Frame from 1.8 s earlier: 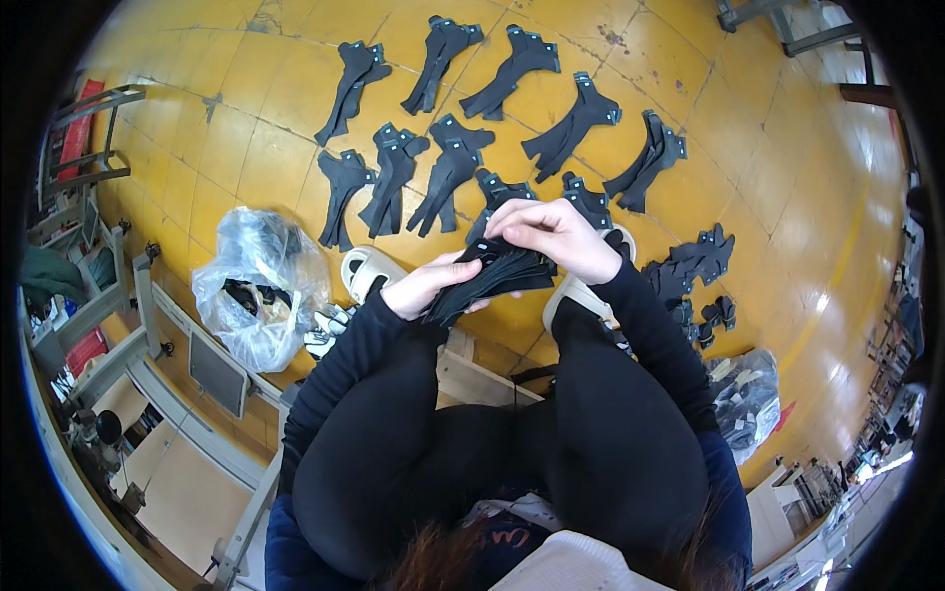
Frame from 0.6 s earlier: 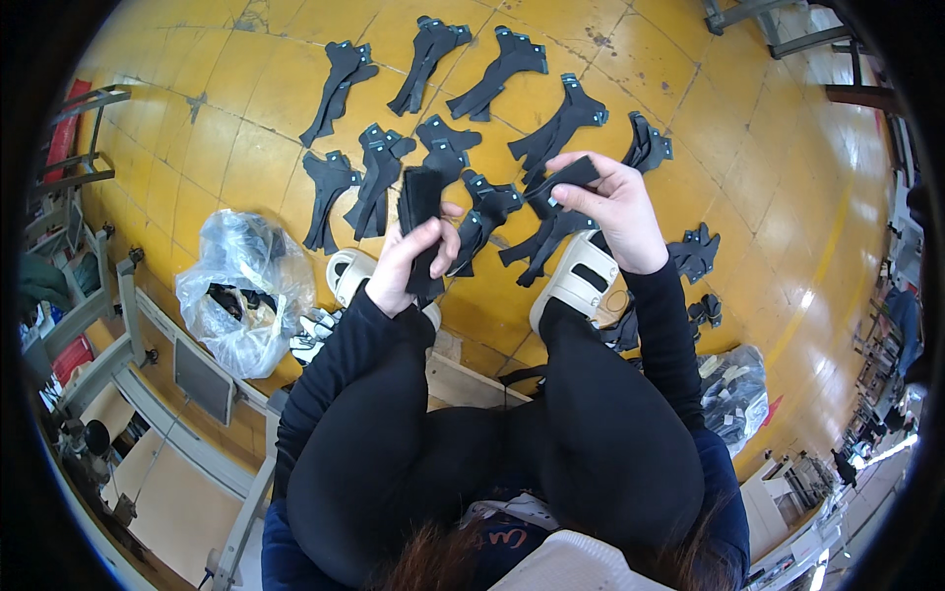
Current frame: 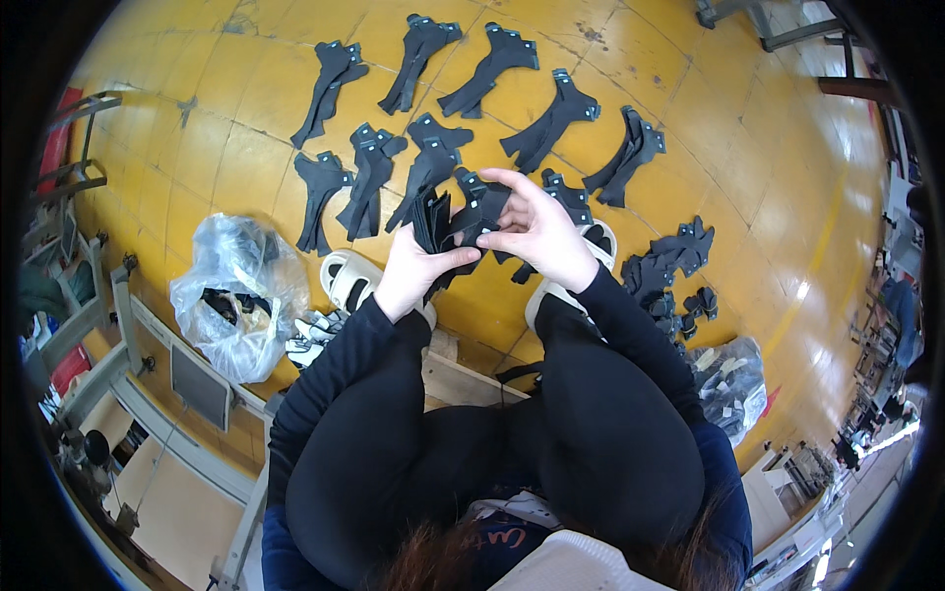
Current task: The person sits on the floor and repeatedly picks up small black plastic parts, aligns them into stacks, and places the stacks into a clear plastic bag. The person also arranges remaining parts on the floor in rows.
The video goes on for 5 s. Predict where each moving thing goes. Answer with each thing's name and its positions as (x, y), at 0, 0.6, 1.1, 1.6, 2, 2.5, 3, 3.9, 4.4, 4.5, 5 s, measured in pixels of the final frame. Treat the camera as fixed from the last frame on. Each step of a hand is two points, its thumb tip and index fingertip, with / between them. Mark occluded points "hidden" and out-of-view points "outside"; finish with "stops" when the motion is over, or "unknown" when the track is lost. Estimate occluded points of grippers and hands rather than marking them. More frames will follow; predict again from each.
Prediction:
stack of black strips: (431, 229) (429, 231) (425, 247) (423, 246) (417, 247) (414, 240) (413, 236) (402, 228) (409, 225) (411, 227) (449, 242)
black strip with small label: (484, 214) (478, 239) (482, 221) (484, 219) (482, 231) (487, 215) (473, 220) (467, 233) (473, 244) (476, 245) (497, 200)
left hand: (477, 253)/(466, 222) (463, 247)/(460, 241) (451, 251)/(456, 238) (457, 258)/(459, 239) (449, 261)/(455, 239) (456, 257)/(460, 238) (453, 252)/(447, 235) (435, 230)/(429, 220) (447, 243)/(440, 225) (448, 245)/(443, 222) (469, 263)/(478, 229)
right hand: (486, 243)/(482, 179) (494, 237)/(493, 177) (512, 221)/(510, 212) (516, 215)/(511, 207) (514, 234)/(509, 228) (495, 233)/(492, 223) (488, 239)/(481, 229) (494, 241)/(491, 197) (476, 251)/(470, 225) (476, 246)/(476, 235) (536, 188)/(543, 178)

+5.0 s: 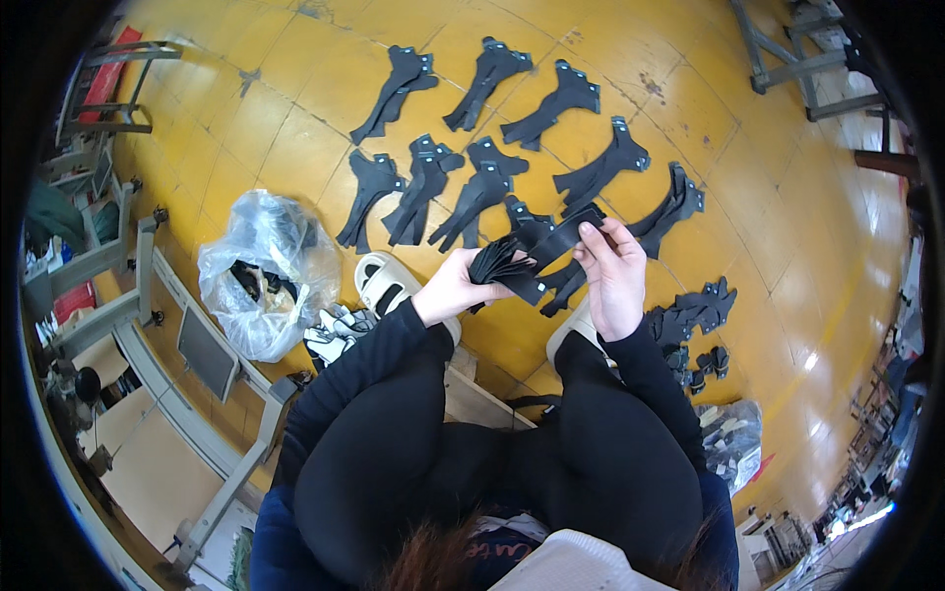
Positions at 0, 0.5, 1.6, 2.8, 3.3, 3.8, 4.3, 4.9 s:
stack of black strips: (498, 266) (394, 138) (375, 94) (501, 251) (495, 249) stops
black strip with small label: (563, 236) (417, 139) (403, 75) (398, 89) stops
black strip with small label: hidden hidden hidden (534, 237) (546, 253) stops
left hand: (513, 289)/(526, 258) (414, 148)/(417, 143) (387, 103)/(384, 103) (533, 265)/(538, 239) (510, 230)/(522, 225) (508, 233)/(521, 222) (518, 247)/(518, 226) (517, 240)/(513, 223)
right hand: (589, 231)/(597, 222) (591, 234)/(585, 218) (587, 249)/(577, 240) (550, 235)/(560, 209) (569, 237)/(571, 214) (565, 244)/(564, 224) (561, 244)/(559, 223) (559, 244)/(554, 233)

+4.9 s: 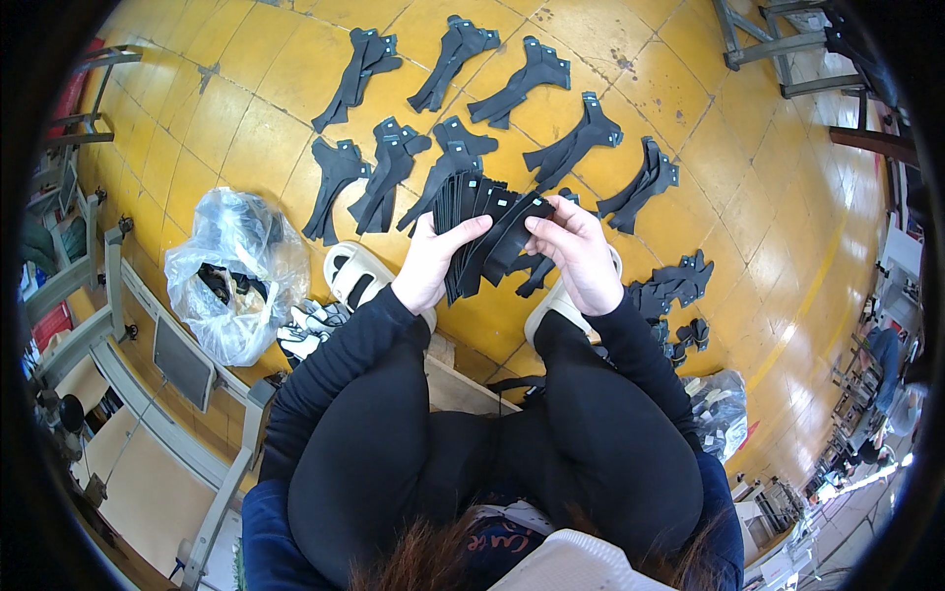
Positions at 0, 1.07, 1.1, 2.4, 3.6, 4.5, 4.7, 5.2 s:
stack of black strips: (465, 229) (461, 229) (462, 231) (411, 208) (382, 233) (388, 236) (426, 241) (449, 239)
black strip with small label: (514, 233) (523, 224) (523, 226) (585, 208) (542, 263) (547, 238) (522, 230) (505, 232)
left hand: (489, 220)/(484, 203) (495, 235)/(485, 203) (495, 237)/(486, 205) (433, 202)/(434, 197) (391, 222)/(394, 215) (409, 230)/(412, 224) (442, 235)/(447, 230) (475, 252)/(468, 243)
right hand: (533, 223)/(527, 211) (532, 214)/(530, 211) (529, 218)/(527, 212) (599, 201)/(594, 203) (539, 251)/(534, 245) (553, 236)/(562, 226) (525, 232)/(528, 218) (514, 231)/(515, 219)

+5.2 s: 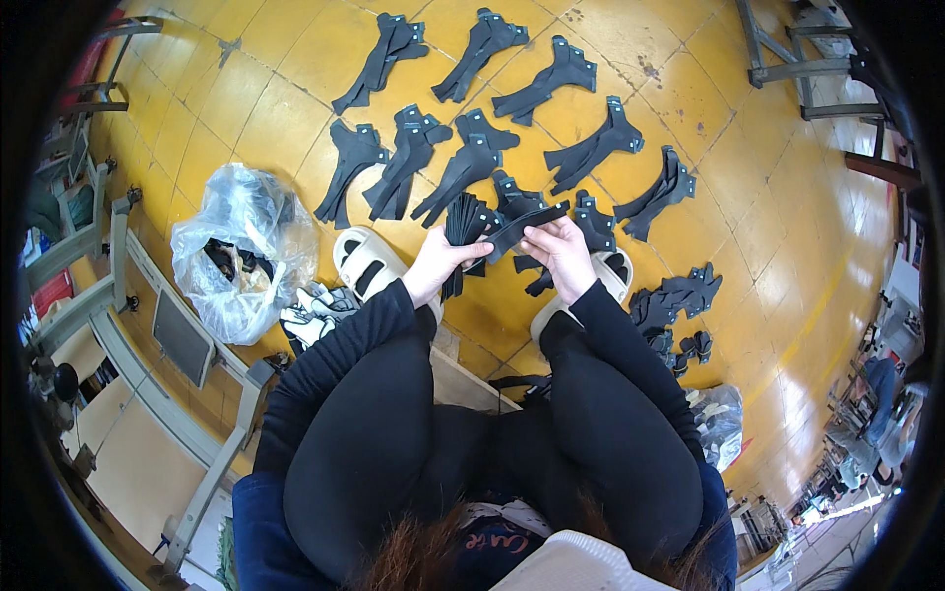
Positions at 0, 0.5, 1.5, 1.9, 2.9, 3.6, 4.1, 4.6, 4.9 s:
stack of black strips: (465, 232) (428, 217) (435, 225) (435, 226) (514, 78) (581, 163) (573, 189) (549, 157) (537, 165)
black strip with small label: (523, 229) (463, 217) (475, 227) (474, 228) (542, 79) (556, 80) stops
black strip with small label: hidden hidden hidden hidden hidden hidden (644, 197) (620, 153) (613, 155)
left hand: (490, 246)/(484, 237) (458, 224)/(452, 212) (463, 232)/(454, 227) (463, 234)/(458, 222) (530, 87)/(522, 83) (598, 152)/(601, 159) (594, 200)/(592, 195) (572, 162)/(568, 156) (555, 151)/(560, 154)
right hand: (531, 228)/(532, 217) (556, 243)/(553, 243) (579, 262)/(584, 263) (578, 262)/(583, 263) (570, 269)/(573, 267) (611, 190)/(616, 175) (634, 196)/(630, 198) (614, 147)/(616, 145) (606, 151)/(612, 144)

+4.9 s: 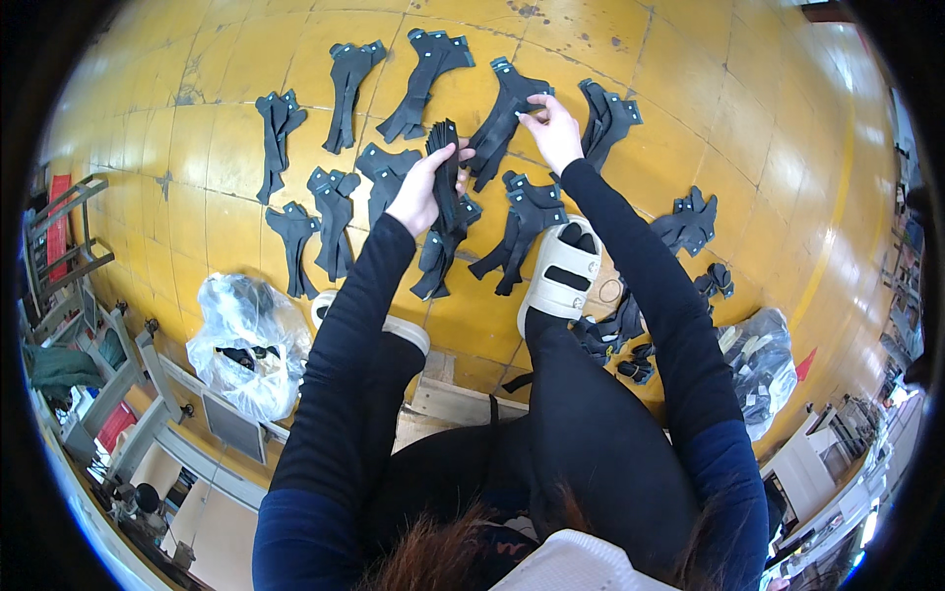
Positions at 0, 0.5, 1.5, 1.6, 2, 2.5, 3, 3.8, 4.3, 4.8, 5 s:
stack of black strips: (446, 170) (471, 169) (469, 174) (477, 182) (490, 198) (502, 192) (505, 197) (496, 198) (443, 155) (318, 99) (305, 117)
black strip with small label: hidden hidden (522, 158) (526, 162) (586, 152) (585, 140) stops
black strip with small label: hidden hidden hidden hidden hidden hidden (536, 192) (531, 173) (493, 133) (345, 96) (342, 98)
left hand: (456, 148)/(468, 146) (484, 154)/(494, 148) (501, 180)/(491, 168) (509, 185)/(499, 174) (502, 175)/(515, 171) (515, 180)/(523, 172) (523, 189)/(525, 180) (510, 174)/(518, 177) (468, 144)/(465, 141) (340, 90)/(333, 92) (325, 109)/(320, 112)
right hand: (521, 117)/(527, 106) (505, 132)/(503, 128) (553, 137)/(552, 133) (558, 140)/(559, 135) (610, 128)/(611, 124) (565, 147)/(562, 140) (558, 163)/(554, 149) (565, 145)/(562, 137) (574, 143)/(568, 132) (579, 160)/(571, 153) (579, 158)/(571, 149)

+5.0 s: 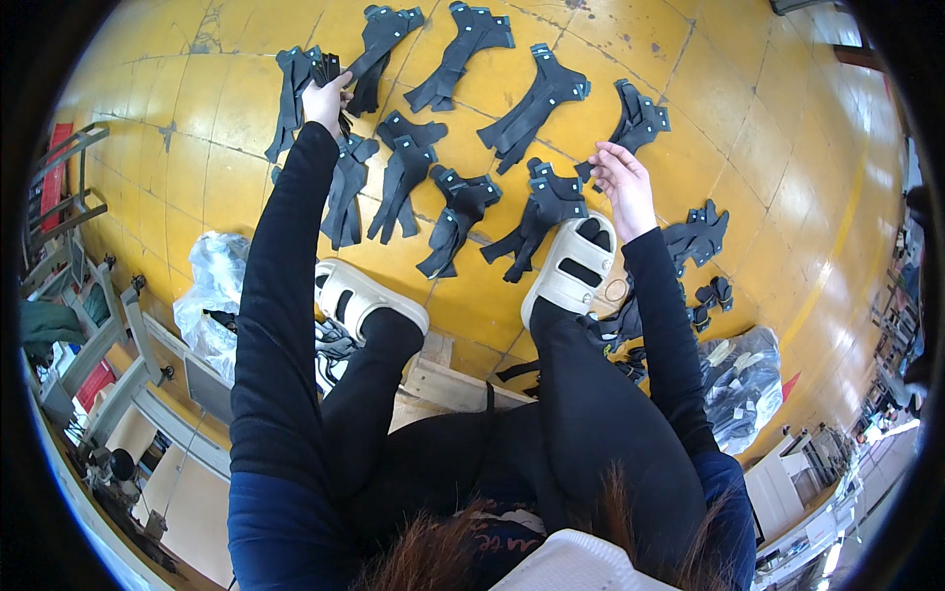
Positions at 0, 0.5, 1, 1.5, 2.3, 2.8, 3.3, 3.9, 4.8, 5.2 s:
stack of black strips: (326, 77) (443, 123) (503, 175) (487, 210) (453, 240) (301, 194) (314, 248) (418, 229) (437, 241) (397, 228)
black strip with small label: hidden hidden (528, 176) (548, 187) (517, 211) (328, 144) (340, 185) stops
black strip with small label: hidden hidden hidden hidden hidden hidden hidden (434, 232) (470, 247) (449, 214)
left hand: (349, 71)/(342, 74) (453, 95)/(473, 90) (534, 164)/(540, 161) (520, 205)/(525, 201) (482, 235)/(481, 232) (324, 173)/(333, 177) (325, 221)/(322, 226) (440, 214)/(456, 206) (465, 223)/(474, 225) (419, 228)/(424, 224)
right hand: (605, 156)/(598, 146) (586, 149)/(578, 140) (561, 159)/(560, 147) (583, 171)/(581, 159) (560, 203)/(554, 193) (584, 184)/(575, 177) (584, 184)/(576, 176) (506, 206)/(498, 194) (494, 214)/(493, 208) (503, 210)/(496, 206)

